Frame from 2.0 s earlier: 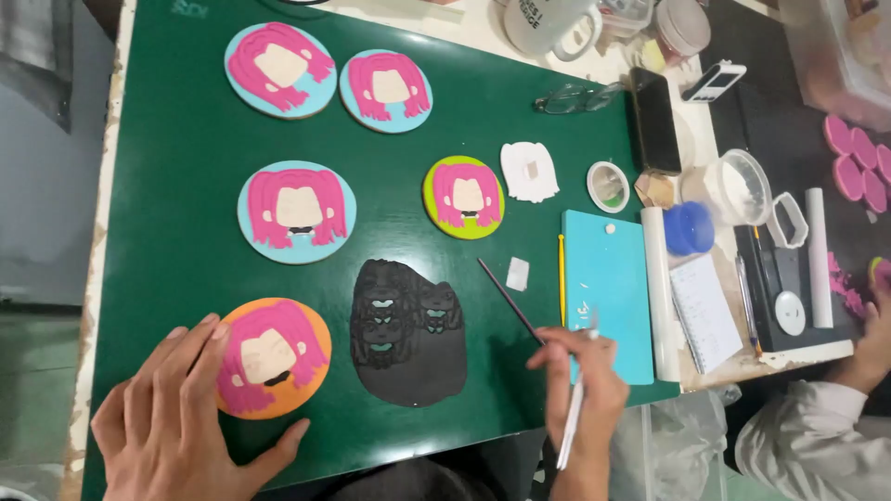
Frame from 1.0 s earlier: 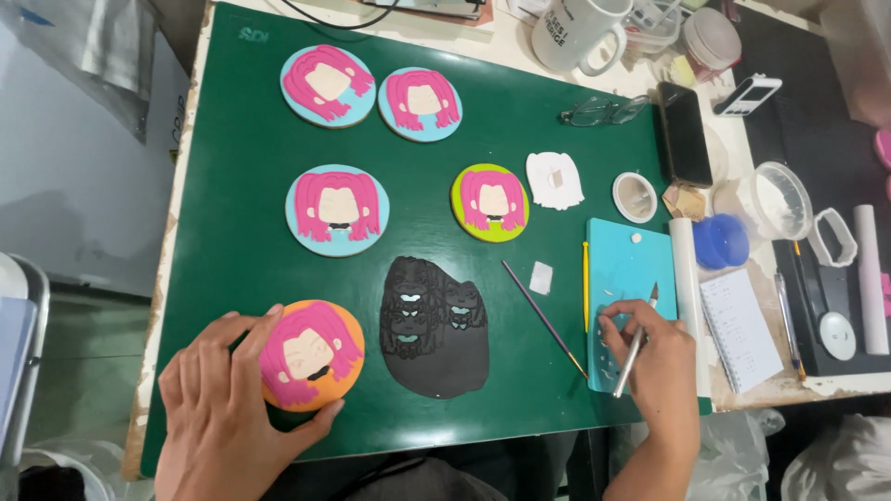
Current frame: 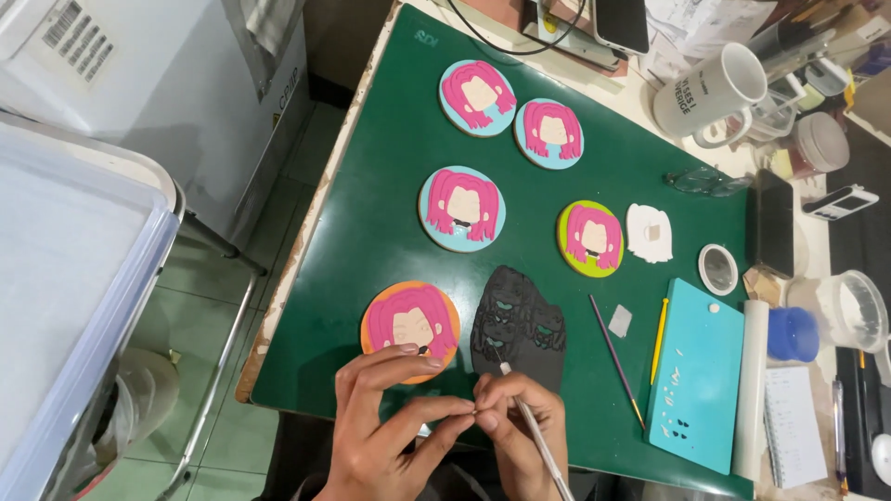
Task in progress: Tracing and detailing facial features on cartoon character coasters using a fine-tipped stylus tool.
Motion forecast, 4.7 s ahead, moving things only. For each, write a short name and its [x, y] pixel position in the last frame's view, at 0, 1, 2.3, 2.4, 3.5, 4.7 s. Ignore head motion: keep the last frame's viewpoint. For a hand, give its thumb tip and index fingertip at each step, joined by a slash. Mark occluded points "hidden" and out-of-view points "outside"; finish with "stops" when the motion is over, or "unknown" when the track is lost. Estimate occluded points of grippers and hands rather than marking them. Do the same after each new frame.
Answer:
silver craft knife: [533, 429] [509, 407] [458, 404] [466, 403] [722, 418] [713, 398]
left hand: [469, 410]/[463, 401] [415, 391]/[407, 360] [392, 379]/[394, 362] [400, 387]/[401, 364] [393, 381]/[371, 337] [370, 372]/[360, 327]
right hand: [477, 410]/[483, 410] [452, 376]/[455, 372] [430, 363]/[420, 348] [437, 363]/[429, 350] [705, 388]/[688, 383] [692, 378]/[686, 365]

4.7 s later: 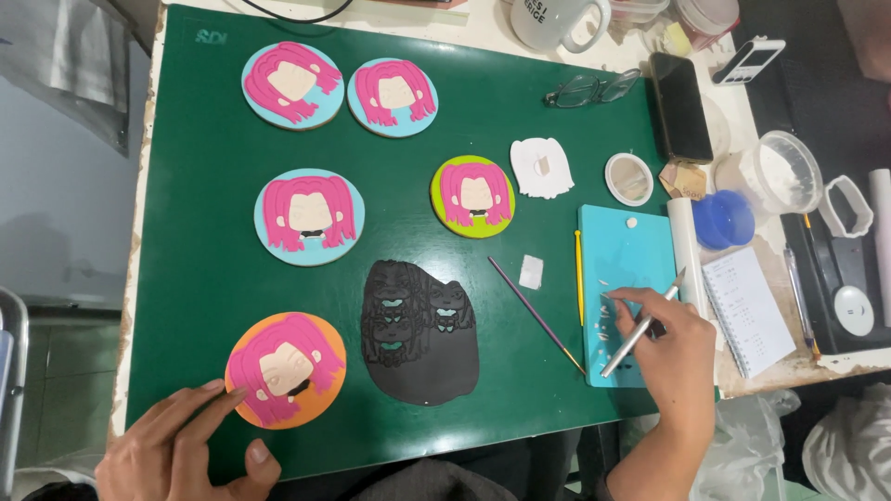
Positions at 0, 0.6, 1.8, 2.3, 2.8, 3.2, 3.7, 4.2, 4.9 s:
silver craft knife: [643, 326] [644, 331] [642, 327] [640, 314] [649, 324] [640, 315] [643, 332] [636, 323] [341, 414]
left hand: [254, 431]/[231, 387] [252, 438]/[230, 392] [248, 440]/[235, 398] [247, 439]/[237, 397] [247, 440]/[236, 396] [248, 440]/[239, 396] [249, 446]/[238, 402] [246, 444]/[239, 401] [229, 497]/[247, 424]
right hand: [619, 311]/[610, 299] [627, 315]/[608, 299] [613, 313]/[607, 304] [616, 307]/[612, 302] [626, 315]/[618, 305] [612, 307]/[610, 302] [614, 320]/[607, 310] [610, 321]/[606, 313] [314, 400]/[305, 397]

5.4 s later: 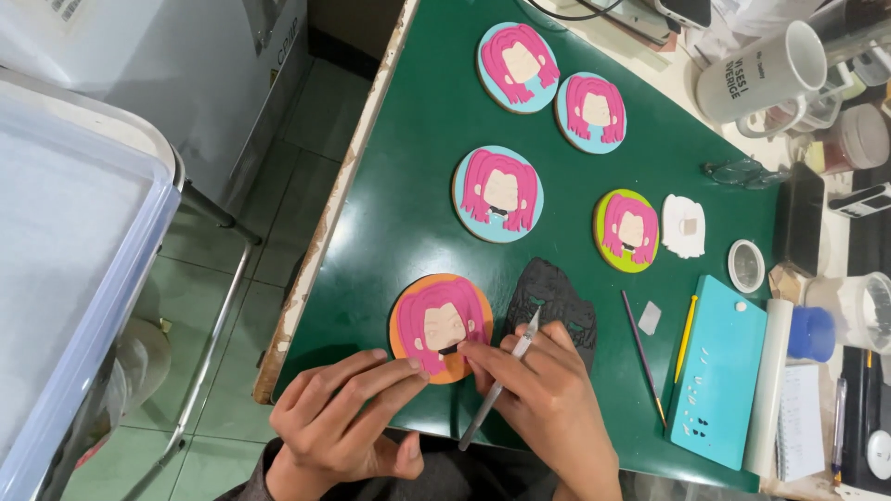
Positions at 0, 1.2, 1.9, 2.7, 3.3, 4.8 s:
silver craft knife: [501, 379] [503, 388] [508, 395] [689, 425] [749, 420] [737, 459]
left hand: [414, 436]/[426, 373] [413, 430]/[424, 373] [414, 431]/[422, 373] [412, 420]/[417, 371] [404, 392]/[399, 350] [500, 423]/[518, 404]
right hand: [474, 352]/[463, 345] [482, 363]/[467, 349] [489, 361]/[469, 352] [681, 388]/[654, 396] [719, 392]/[715, 381] [693, 412]/[694, 413]

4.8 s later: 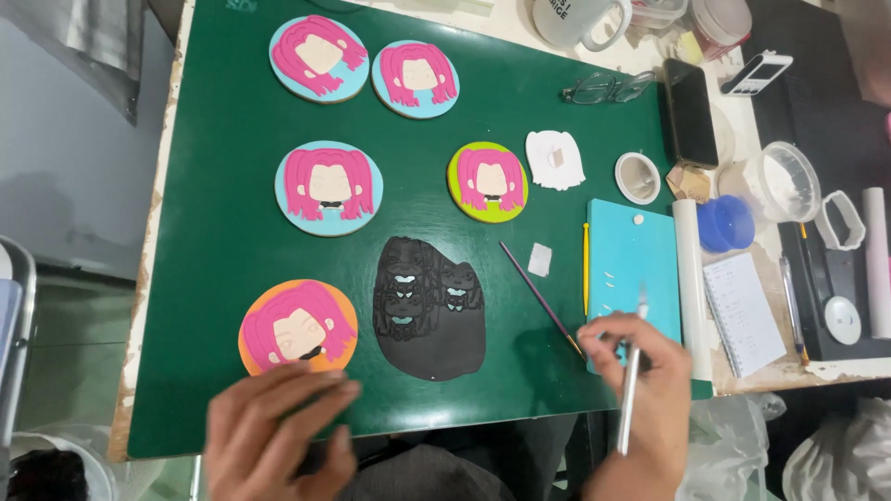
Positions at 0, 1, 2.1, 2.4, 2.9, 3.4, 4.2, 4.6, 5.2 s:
silver craft knife: [632, 373] [522, 426] [524, 433] [527, 430] [532, 431] [538, 436] [526, 440] [514, 433] [503, 426]
tiny cream-colored cut-out sliver: hidden [449, 439] [453, 455] [452, 458] [455, 461] [459, 473] [450, 479] [443, 460] [433, 417]
left hand: [340, 410]/[352, 387] [441, 445]/[437, 437] [447, 455]/[446, 447] [449, 454]/[446, 451] [427, 469]/[447, 450] [455, 461]/[456, 464] [451, 468]/[454, 477] [441, 452]/[445, 463] [430, 413]/[432, 425]
right hand: [583, 340]/[585, 340] [454, 437]/[460, 426] [460, 443]/[463, 443] [462, 453]/[459, 436] [468, 449]/[464, 443] [474, 467]/[464, 458] [466, 464]/[453, 459] [454, 443]/[435, 439] [418, 439]/[440, 416]

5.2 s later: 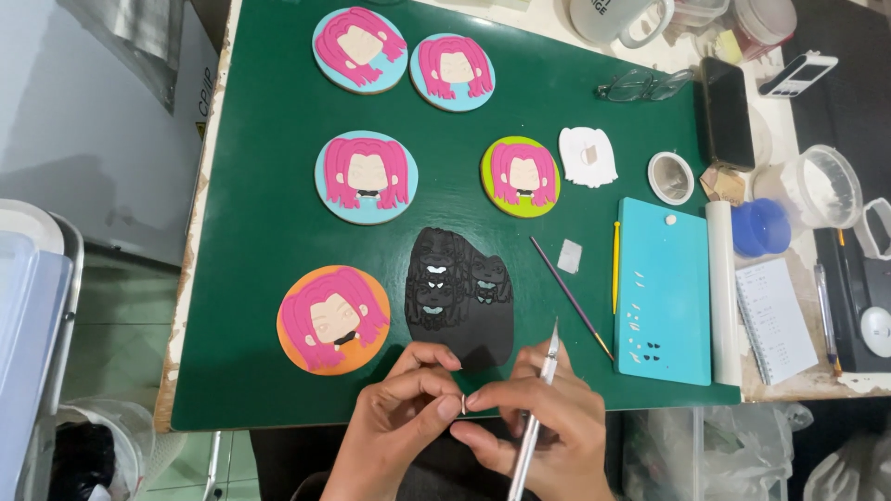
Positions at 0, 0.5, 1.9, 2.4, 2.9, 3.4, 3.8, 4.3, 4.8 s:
silver craft knife: [536, 415] [515, 396] [394, 352] [388, 350] [389, 352] [398, 374] [396, 379] [403, 389] [393, 391]
tiny cream-colored cut-out sliver: [464, 404] [439, 396] [340, 343] [337, 343] hidden hidden hidden hidden hidden
left hand: [458, 400]/[459, 412] [431, 405]/[426, 380] [340, 391]/[327, 362] [333, 389]/[329, 360] [338, 377]/[337, 349] [340, 383]/[325, 357] [342, 387]/[339, 350] [326, 392]/[328, 353] [341, 378]/[302, 312]
right hand: [451, 424]/[473, 402] [447, 399]/[448, 389] [354, 347]/[348, 339] [350, 342]/[346, 338] [356, 340]/[341, 330] [374, 401]/[366, 370] [367, 392]/[367, 381] [371, 396]/[370, 373] [364, 395]/[360, 375]

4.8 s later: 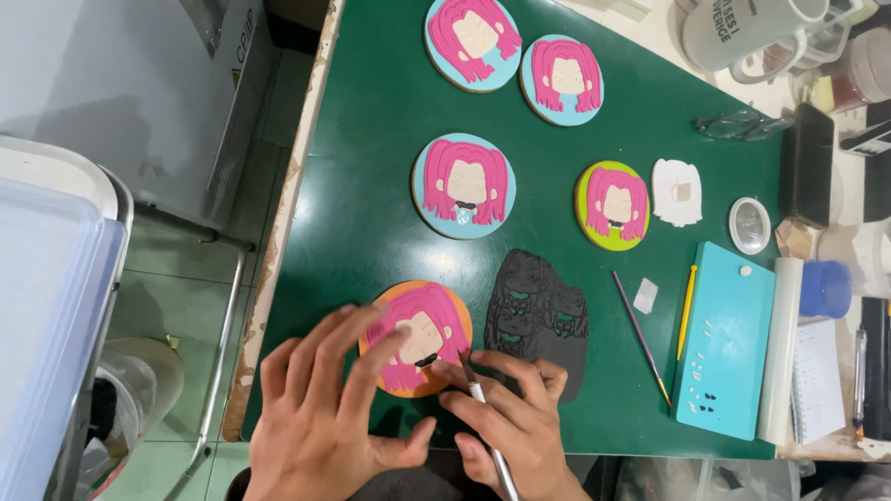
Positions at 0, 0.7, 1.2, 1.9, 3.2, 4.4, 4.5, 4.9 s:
orange coaster with pink-haired face: [416, 338] [480, 301] [664, 120] [655, 108] stops
blue coaster with pink-haired face: [473, 43] [473, 43] [473, 43] [473, 43] [471, 37] [686, 206] [681, 219] [619, 210]
blue coaster with pink-haired face: [562, 81] [562, 81] [562, 81] [578, 87] [411, 371] stops
lime green coaster with pink-haired face: [613, 205] [613, 205] [613, 205] [613, 205] [613, 205] [597, 164] [590, 140] [576, 79]
silver craft knife: [489, 429] [716, 479] [719, 469] [710, 451] [486, 52] [713, 243] [699, 253] [642, 226]
left hand: [429, 404]/[402, 332] [479, 355]/[485, 246] [648, 170]/[711, 91] [555, 149]/[606, 44] [454, 307]/[444, 206] [584, 206]/[655, 138] [575, 184]/[635, 105] [556, 126]/[625, 55]
right hand: [463, 432]/[445, 401] [711, 450]/[665, 427] [712, 458]/[673, 429] [699, 435]/[664, 413] [442, 77]/[497, 25] [676, 225]/[717, 230] [650, 247]/[712, 237] [587, 234]/[652, 221]

